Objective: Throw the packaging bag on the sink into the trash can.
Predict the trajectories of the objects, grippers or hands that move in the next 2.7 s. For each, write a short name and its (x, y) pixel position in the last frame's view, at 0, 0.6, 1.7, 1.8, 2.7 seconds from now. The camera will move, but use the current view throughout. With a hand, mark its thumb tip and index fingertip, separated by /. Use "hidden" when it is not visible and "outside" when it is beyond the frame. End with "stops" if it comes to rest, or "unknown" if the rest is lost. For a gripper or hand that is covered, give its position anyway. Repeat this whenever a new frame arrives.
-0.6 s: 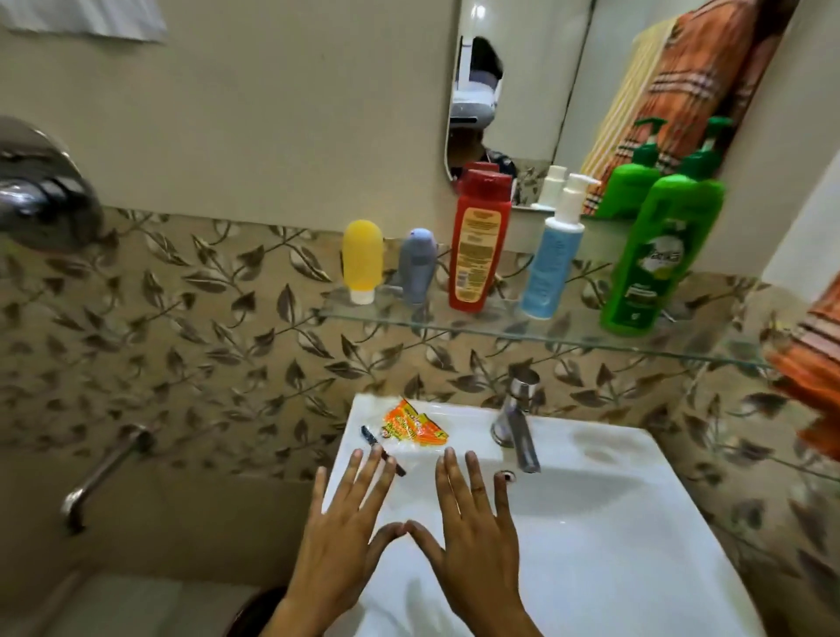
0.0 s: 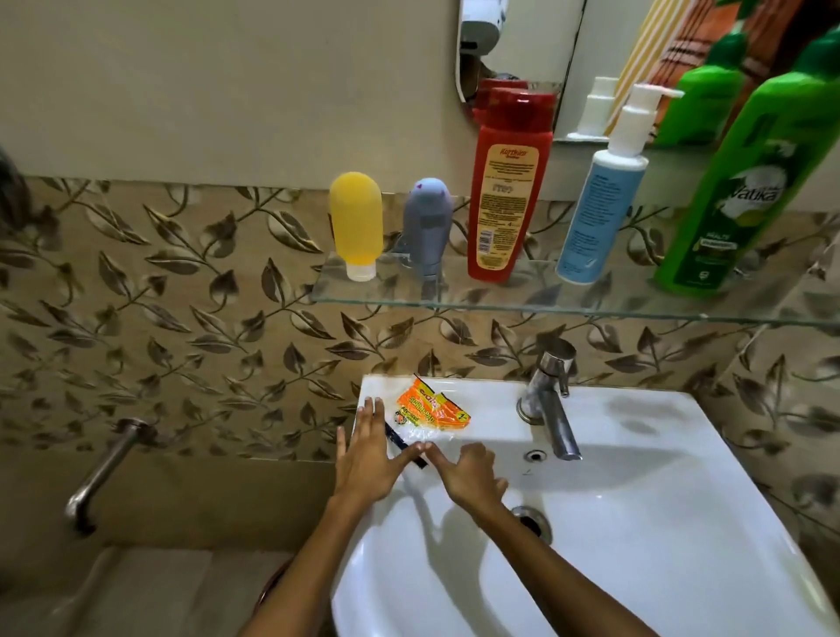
orange and clear plastic packaging bag: (425, 416) (425, 428) (217, 564) (207, 574) (293, 618)
left hand: (422, 438)/(376, 392) (384, 435)/(368, 428) (176, 611)/(166, 600) (164, 624)/(156, 613) outside
right hand: (427, 437)/(460, 447) (429, 439)/(427, 444) (276, 548)/(276, 561) (265, 569)/(260, 579) (325, 624)/(327, 635)

